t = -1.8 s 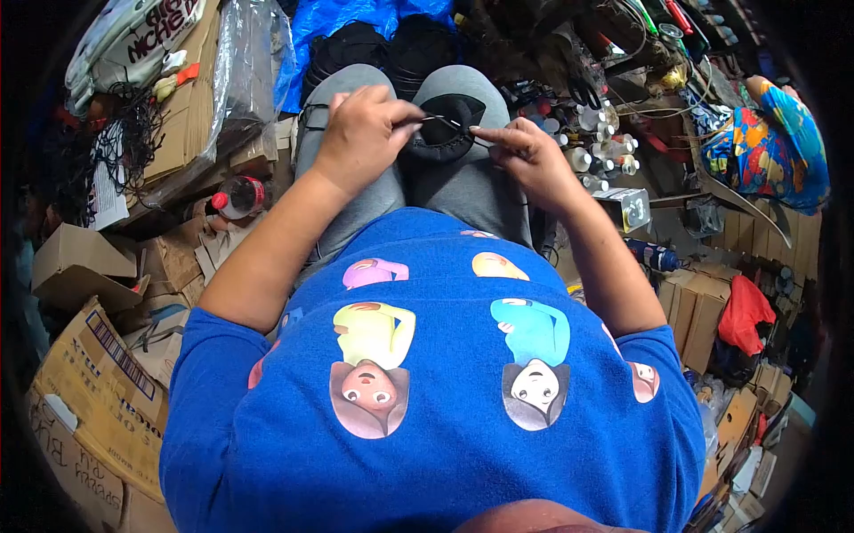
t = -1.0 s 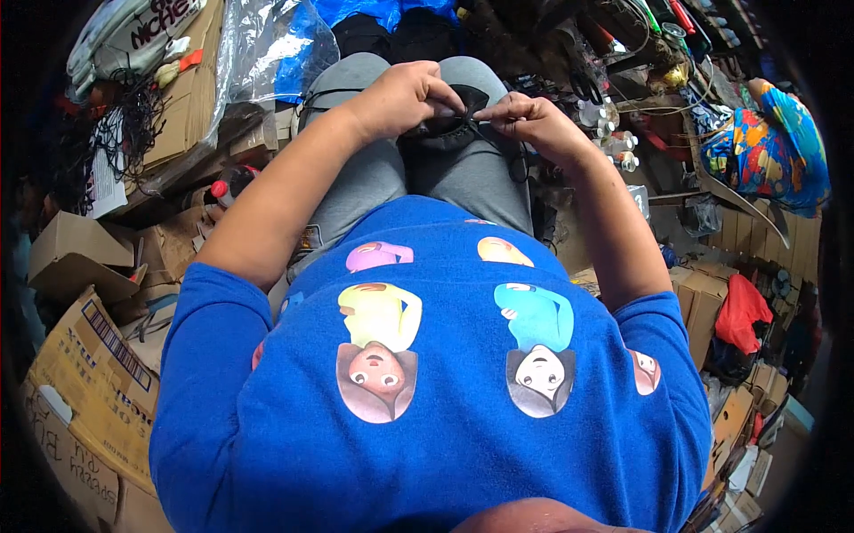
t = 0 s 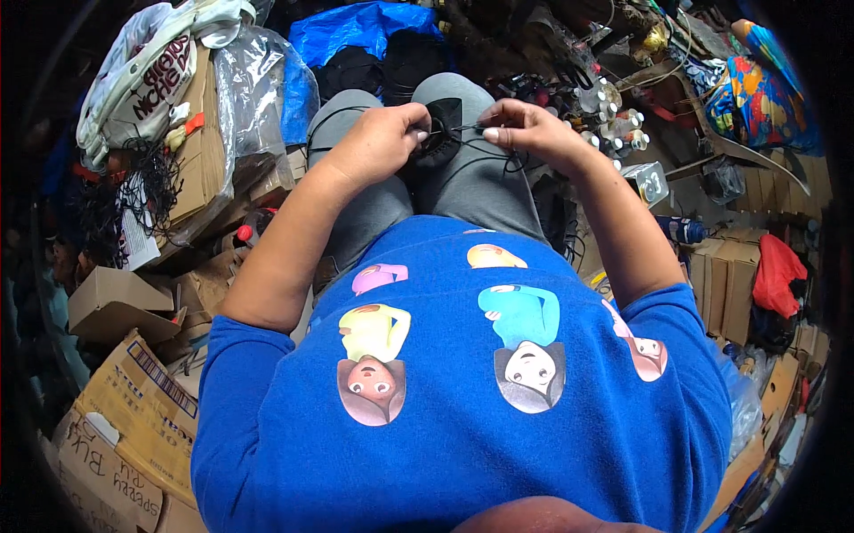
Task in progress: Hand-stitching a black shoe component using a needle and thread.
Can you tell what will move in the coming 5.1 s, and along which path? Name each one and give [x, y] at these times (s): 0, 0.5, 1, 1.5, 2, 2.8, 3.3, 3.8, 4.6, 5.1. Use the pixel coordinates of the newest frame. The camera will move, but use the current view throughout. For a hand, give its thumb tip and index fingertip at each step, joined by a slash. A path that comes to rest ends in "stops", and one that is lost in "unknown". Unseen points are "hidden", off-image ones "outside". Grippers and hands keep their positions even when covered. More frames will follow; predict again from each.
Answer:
black thread with needles: [467, 131] [488, 125] [478, 123] [441, 167] [436, 118] [453, 125] [450, 130] [452, 136] [442, 133] [430, 142]
left hand: [424, 136]/[423, 129] [439, 129]/[440, 122] [334, 155]/[343, 146] [376, 158]/[378, 172] unknown
right hand: [486, 133]/[484, 130] [515, 84]/[516, 76] [521, 127]/[519, 122] [468, 128]/[454, 126] [664, 175]/[662, 159] [510, 106]/[497, 94] [478, 130]/[469, 122] [491, 139]/[472, 137] [474, 135]/[477, 122] [534, 85]/[540, 123]

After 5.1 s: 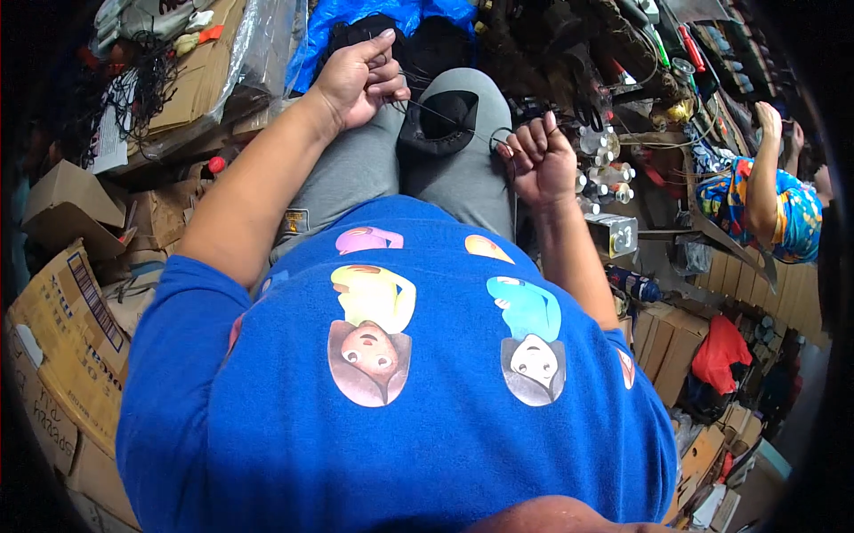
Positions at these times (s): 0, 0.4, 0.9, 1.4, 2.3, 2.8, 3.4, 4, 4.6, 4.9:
black shoe component: [440, 124] [440, 124] [458, 128] [442, 125] [449, 125] [440, 126] [440, 126] [442, 128] [446, 130] [448, 130]
black thread with needles: [456, 124] [477, 140] [477, 140] [472, 139] [484, 157] [460, 106] [457, 122] [468, 131] [462, 124] [469, 124]
left hand: [391, 28]/[370, 62] [415, 107]/[412, 88] [447, 163]/[448, 140] [431, 130]/[424, 118] [433, 128]/[438, 113] [409, 23]/[422, 52] [321, 63]/[331, 47] [461, 118]/[472, 112] [461, 118]/[478, 116] [469, 121]/[482, 119]
right hand: [556, 110]/[549, 146] [541, 133]/[540, 104] [470, 119]/[469, 134] [488, 99]/[489, 108] [522, 153]/[515, 137] [552, 105]/[538, 120] [572, 197]/[563, 184] [498, 139]/[496, 129] [494, 143]/[493, 136] [494, 141]/[490, 134]

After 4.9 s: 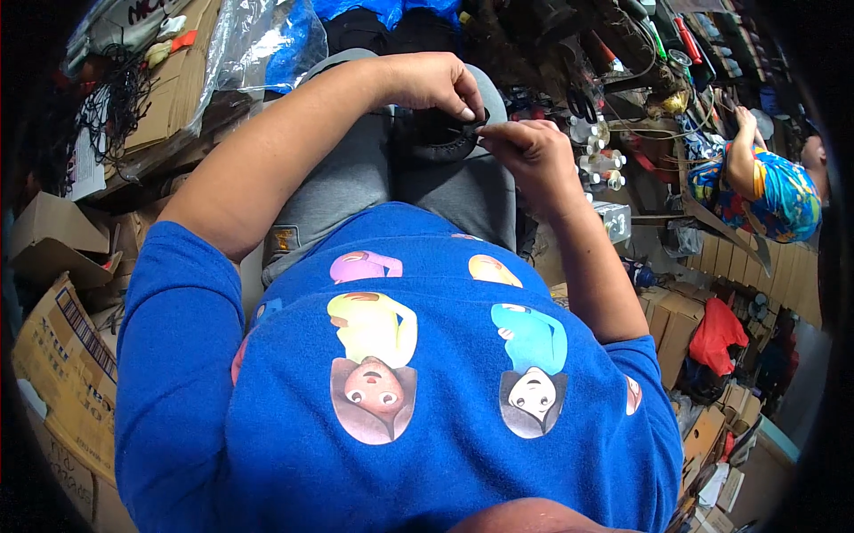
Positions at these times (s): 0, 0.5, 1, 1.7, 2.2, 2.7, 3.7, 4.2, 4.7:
black thread with needles: [474, 133] [474, 134] [455, 130] [454, 131] [457, 132] [459, 127] [490, 139] [481, 149] [477, 139]
left hand: [463, 121]/[476, 118] [461, 126]/[476, 121] [391, 121]/[415, 110] [411, 124]/[435, 119] [428, 127]/[449, 122] [434, 131]/[444, 116] [442, 124]/[449, 118] [469, 141]/[441, 125] [448, 123]/[446, 116]
right hand: [491, 142]/[486, 135] [492, 144]/[481, 134] [485, 160]/[473, 139] [500, 146]/[472, 131] [491, 150]/[470, 130] [478, 141]/[469, 122] [529, 150]/[527, 149] [494, 169]/[492, 160] [501, 127]/[496, 125]

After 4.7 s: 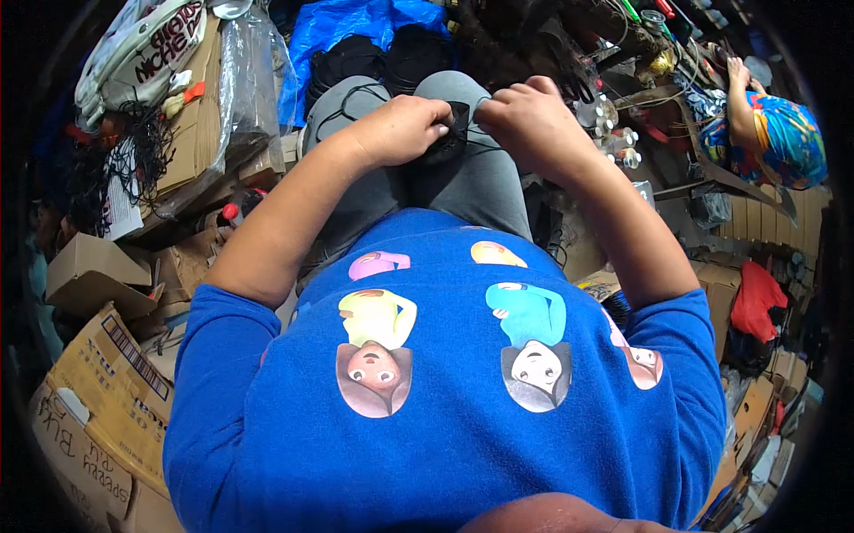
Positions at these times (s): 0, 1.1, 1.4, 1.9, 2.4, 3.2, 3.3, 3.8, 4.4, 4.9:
black shoe component: [447, 135] [431, 132] [431, 132] [431, 132] [431, 135] [437, 137] [437, 139] [440, 143] [431, 141] [429, 132]
black thread with needles: [474, 139] [433, 141] [422, 134] [437, 135] [466, 129] [457, 134] [454, 137] [444, 139] [441, 134] [468, 115]
left hand: [445, 128]/[443, 123] [162, 124]/[166, 108] [86, 137]/[79, 132] [299, 124]/[292, 137] [443, 120]/[449, 97] [456, 131]/[463, 124] [451, 135]/[462, 126] [447, 139]/[469, 131] [441, 123]/[452, 107] [404, 66]/[427, 79]
right hand: [493, 123]/[488, 122] [602, 146]/[592, 129] [654, 202]/[657, 192] [537, 133]/[547, 147] [500, 117]/[493, 107] [484, 140]/[474, 128] [482, 147]/[472, 136] [493, 144]/[472, 138] [467, 139]/[469, 135] [534, 69]/[505, 76]

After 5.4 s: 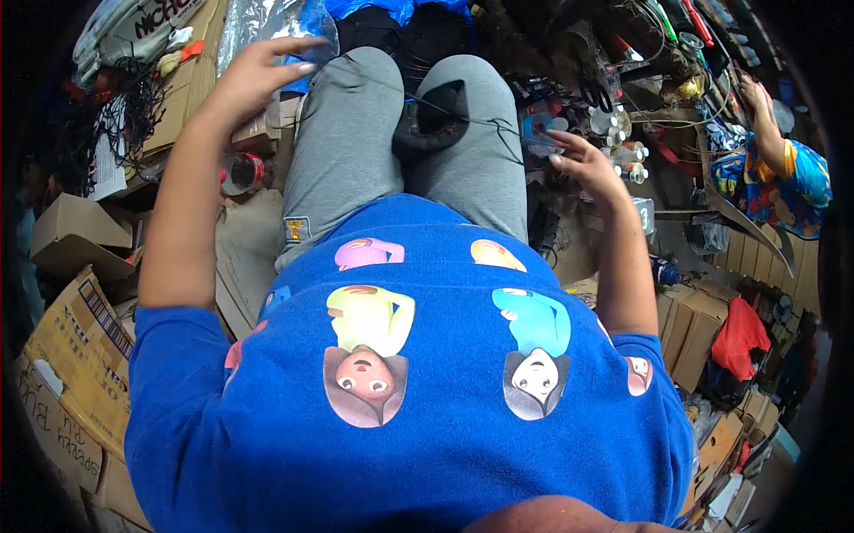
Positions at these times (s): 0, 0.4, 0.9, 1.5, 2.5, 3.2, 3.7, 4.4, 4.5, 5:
black thread with needles: [467, 121] [492, 152] [492, 152] [460, 139] [458, 140] [457, 137] [459, 127] stops
left hand: [315, 66]/[325, 42] [434, 157]/[441, 128] [421, 147]/[429, 113] [464, 122]/[465, 103] [450, 112]/[471, 107] [459, 112]/[474, 109] [452, 120]/[473, 113] [390, 114]/[412, 101] [408, 117]/[429, 103] [413, 120]/[433, 112]
right hand: [552, 155]/[548, 136] [457, 117]/[472, 108] [464, 102]/[465, 116] [471, 140]/[482, 149] [506, 139]/[490, 122] [503, 142]/[488, 125] [495, 132]/[482, 122] [493, 151]/[470, 128] [494, 151]/[467, 125] [493, 134]/[471, 122]

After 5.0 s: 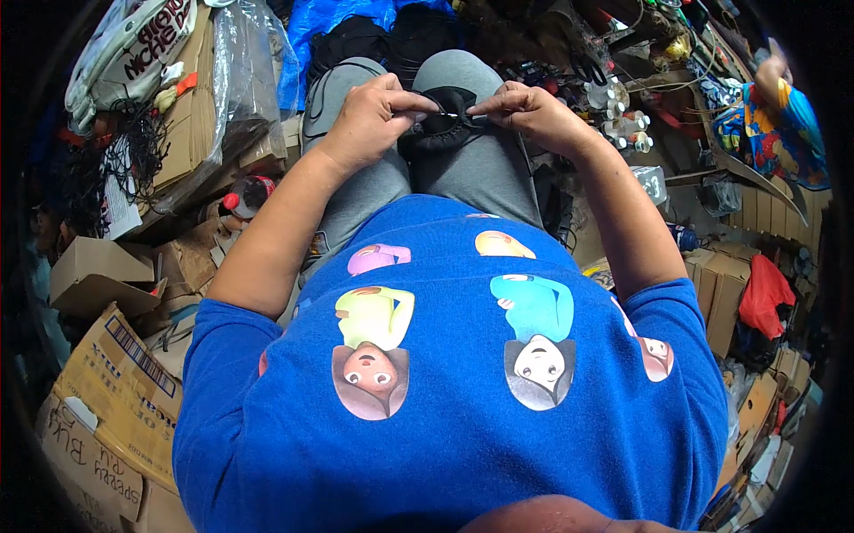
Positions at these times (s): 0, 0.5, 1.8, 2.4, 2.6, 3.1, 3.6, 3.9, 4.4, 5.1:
black thread with needles: [455, 116] [458, 116] [486, 127] [455, 109] [468, 110] [466, 111] [465, 107] [452, 108] [476, 97] [467, 112]
left hand: [415, 120]/[434, 108] [432, 112]/[450, 103] [442, 116]/[450, 106] [408, 124]/[419, 116] [309, 126]/[316, 118] [321, 131]/[328, 114] [150, 120]/[151, 93] [370, 118]/[370, 110] [439, 101]/[445, 82] [454, 112]/[463, 104]
right hand: [495, 122]/[472, 114] [490, 124]/[469, 111] [526, 91]/[528, 83] [492, 109]/[488, 107] [555, 102]/[555, 103] [527, 128]/[516, 118] [608, 153]/[610, 126] [493, 115]/[499, 122] [502, 98]/[490, 86] [488, 121]/[477, 110]

